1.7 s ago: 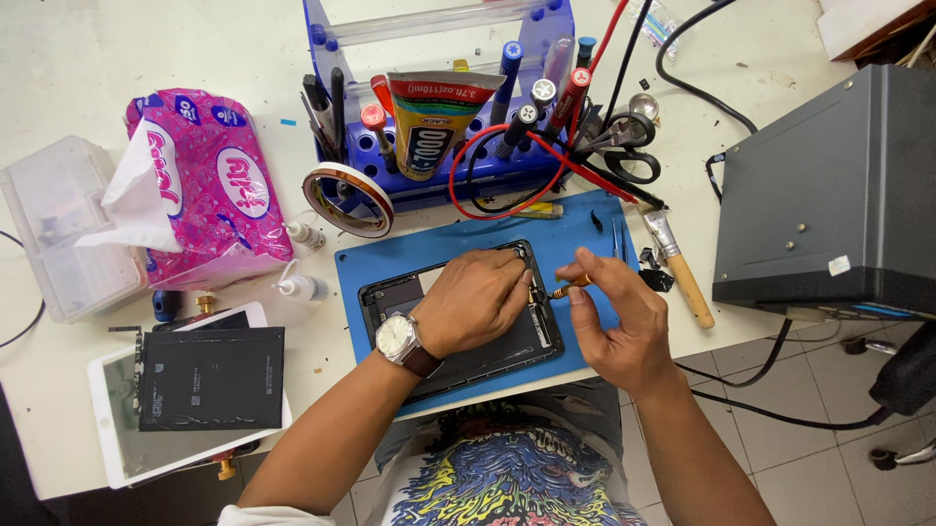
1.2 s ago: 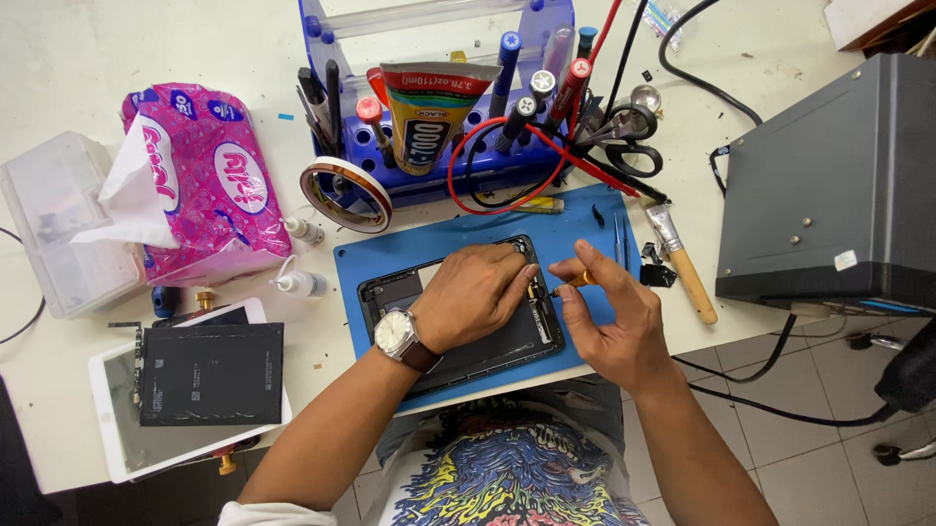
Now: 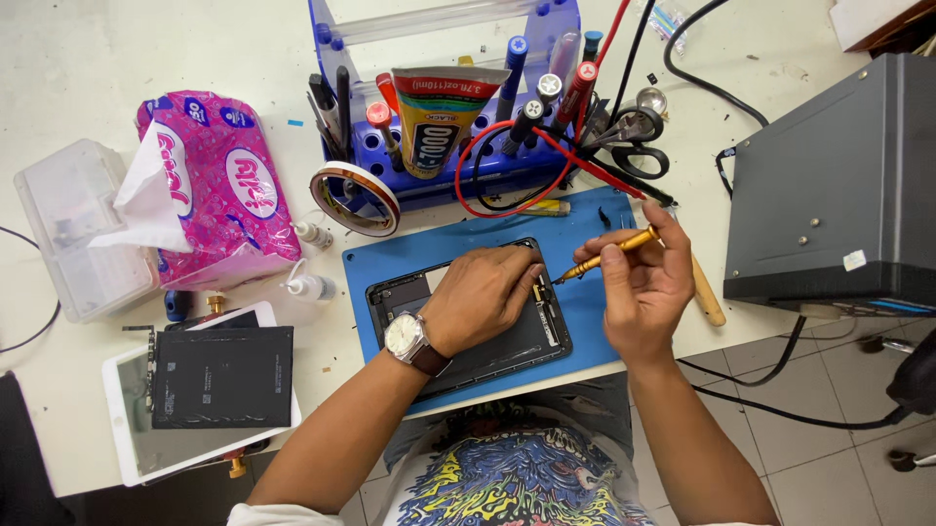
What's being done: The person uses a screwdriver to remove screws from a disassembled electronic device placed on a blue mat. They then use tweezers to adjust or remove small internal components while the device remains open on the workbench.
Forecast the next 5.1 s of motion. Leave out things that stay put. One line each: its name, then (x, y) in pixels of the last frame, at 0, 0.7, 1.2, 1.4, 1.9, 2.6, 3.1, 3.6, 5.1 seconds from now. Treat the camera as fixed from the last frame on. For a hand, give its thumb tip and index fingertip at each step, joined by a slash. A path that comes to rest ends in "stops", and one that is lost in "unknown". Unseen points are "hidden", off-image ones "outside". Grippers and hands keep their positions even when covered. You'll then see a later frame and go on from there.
left hand: (539, 271)/(537, 269) (542, 293)/(534, 285) (541, 293)/(529, 289) (543, 295)/(530, 290) (544, 299)/(532, 291) (542, 298)/(535, 289) stops
right hand: (612, 247)/(649, 204) (628, 237)/(658, 205) (608, 240)/(630, 207) (609, 241)/(631, 208) (616, 247)/(642, 217) (611, 251)/(633, 221) (611, 254)/(634, 222) (600, 260)/(625, 231) (589, 267)/(646, 224)

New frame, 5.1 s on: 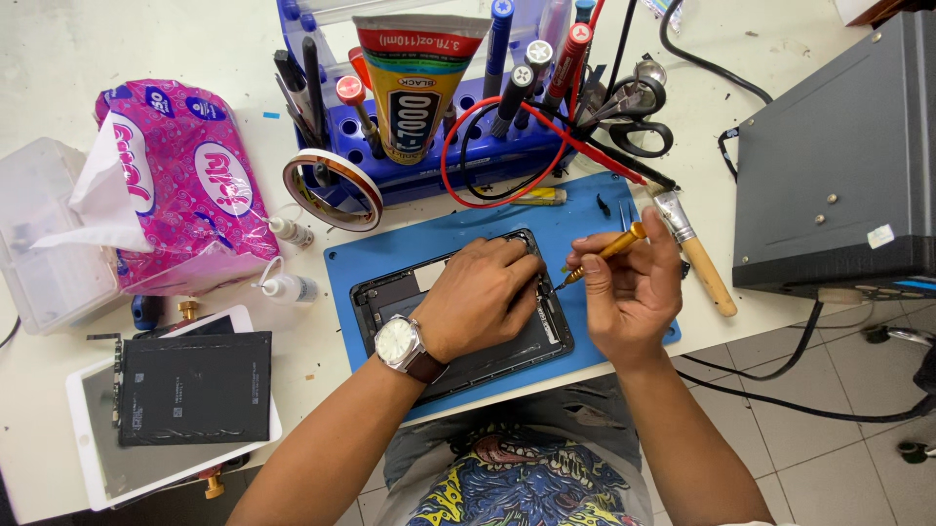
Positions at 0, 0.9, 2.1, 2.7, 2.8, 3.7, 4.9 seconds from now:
gold precision screwdriver: (603, 254) (617, 248) (593, 254) (565, 274) (553, 274) (552, 282) (578, 263)
left hand: (539, 288)/(536, 279) (547, 293)/(543, 288) (539, 273)/(546, 258) (532, 290)/(522, 286) (531, 292)/(521, 288) (534, 287)/(516, 287) (556, 286)/(566, 267)
right hand: (590, 257)/(652, 207) (615, 239)/(685, 197) (574, 255)/(625, 219) (551, 275)/(576, 256) (550, 281)/(570, 261) (544, 286)/(561, 264) (570, 268)/(580, 240)

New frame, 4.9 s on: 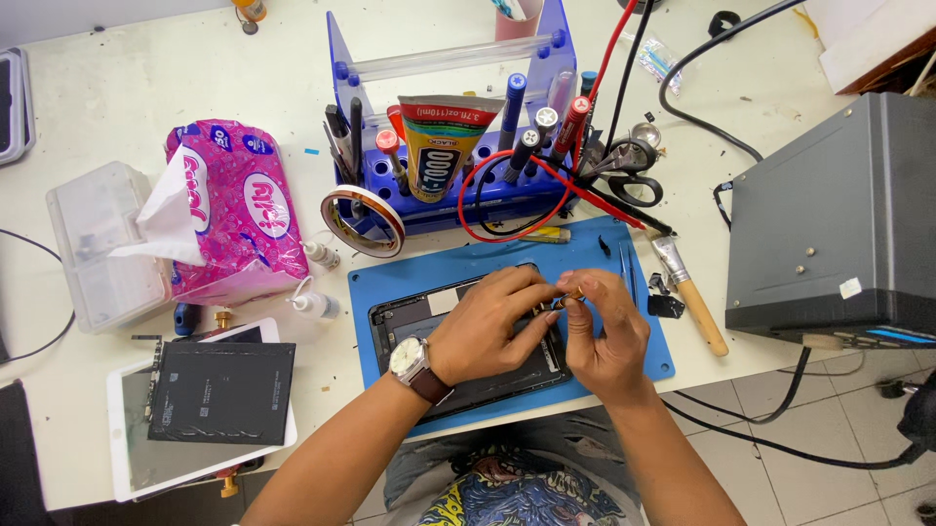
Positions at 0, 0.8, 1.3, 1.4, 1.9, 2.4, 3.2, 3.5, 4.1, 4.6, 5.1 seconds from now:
gold precision screwdriver: (575, 295) (578, 289) (573, 285) (575, 283) (569, 283) (563, 288) (563, 300) (565, 301) (579, 294) (580, 291) (609, 281)
left hand: (555, 314)/(565, 298) (533, 293)/(545, 284) (529, 299)/(541, 285) stops
right hand: (568, 299)/(577, 275) (571, 290)/(583, 266) (573, 291)/(574, 252) (566, 295)/(574, 255) (569, 293)/(570, 253) (561, 294)/(570, 262) (563, 301)/(572, 276) (557, 306)/(573, 279) (573, 301)/(602, 267) (572, 299)/(606, 260) (615, 280)/(664, 241)

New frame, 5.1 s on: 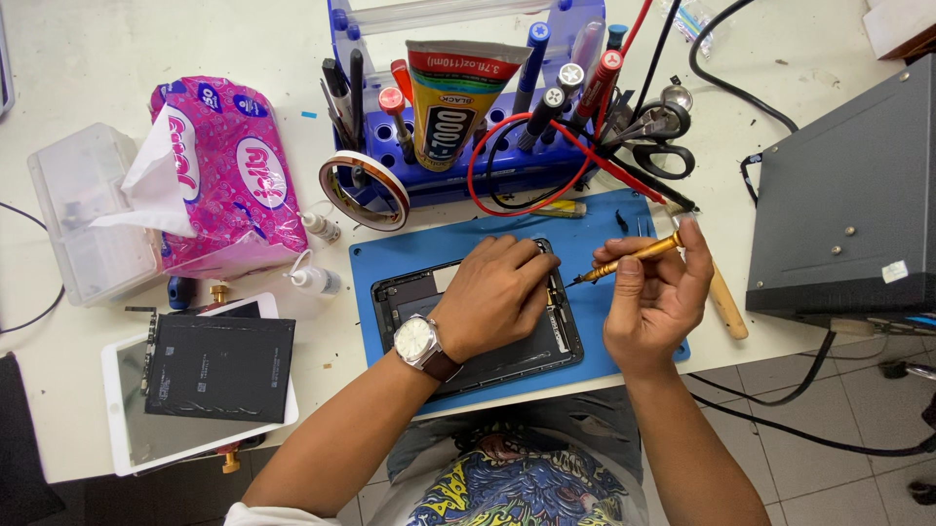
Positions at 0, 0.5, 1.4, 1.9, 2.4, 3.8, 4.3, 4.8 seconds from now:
gold precision screwdriver: (626, 260) (611, 261) (588, 271) (590, 263) (603, 262) (603, 253) (623, 256) (615, 271)
left hand: (544, 283)/(555, 266) (546, 293)/(549, 278) stops
right hand: (633, 259)/(689, 219) (614, 259)/(657, 220) (575, 279)/(599, 242) (582, 271)/(605, 225) (600, 260)/(632, 213) (599, 240)/(626, 202) (627, 242)/(673, 199) (612, 266)/(650, 231)

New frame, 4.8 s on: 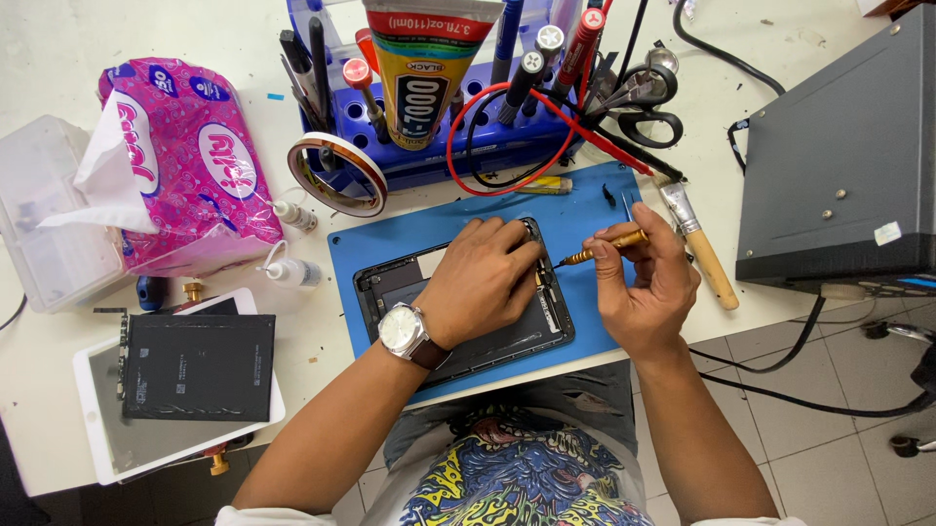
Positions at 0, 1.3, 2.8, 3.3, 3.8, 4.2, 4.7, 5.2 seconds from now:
gold precision screwdriver: (603, 248) (584, 255) (624, 265) (756, 286) (744, 283) (657, 289) (608, 280) (613, 288)
dark blue metal tweezers: (629, 206) (629, 206) (629, 206) (643, 237) (630, 260) (517, 299) (494, 288) (479, 280)
left hand: (535, 276)/(531, 265) (534, 276)/(531, 265) (542, 278)/(543, 257) (641, 294)/(664, 264) (608, 275)/(653, 271) (534, 296)/(552, 273) (515, 291)/(526, 263) (504, 281)/(501, 255)
right hand: (599, 243)/(637, 205) (580, 258)/(595, 217) (608, 268)/(649, 217) (755, 278)/(770, 285) (748, 278)/(747, 270) (648, 285)/(639, 261) (598, 280)/(581, 257) (598, 280)/(589, 262)

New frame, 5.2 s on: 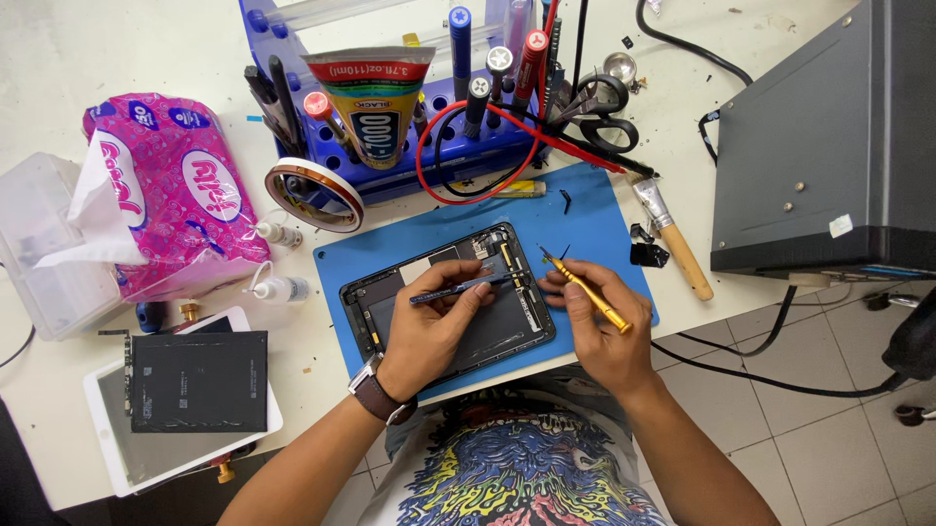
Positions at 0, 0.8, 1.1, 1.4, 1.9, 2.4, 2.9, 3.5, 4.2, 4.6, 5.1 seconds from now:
gold precision screwdriver: (586, 289) (586, 304) (588, 307) (590, 302) (588, 295) (573, 267) (550, 251) stops
dark blue metal tweezers: (458, 288) (458, 288) (460, 287) (456, 284) (455, 283) (453, 283) (445, 276) (446, 274) (446, 275) (448, 283) (450, 289)
left hand: (482, 287)/(479, 262) (484, 283)/(484, 269) (486, 285)/(486, 270) (483, 281)/(481, 268) (482, 281)/(478, 268) (479, 279)/(478, 268) (474, 267)/(471, 263) (470, 263)/(467, 260) (470, 265)/(467, 262) (474, 272)/(469, 271) (478, 280)/(471, 281)
right hand: (571, 283)/(563, 264) (565, 289)/(560, 284) (567, 288)/(558, 288) (565, 285)/(559, 286) (563, 278)/(556, 283) (539, 270)/(545, 233) (534, 264)/(547, 209) (535, 261)/(526, 217) (542, 263)/(531, 216) stops

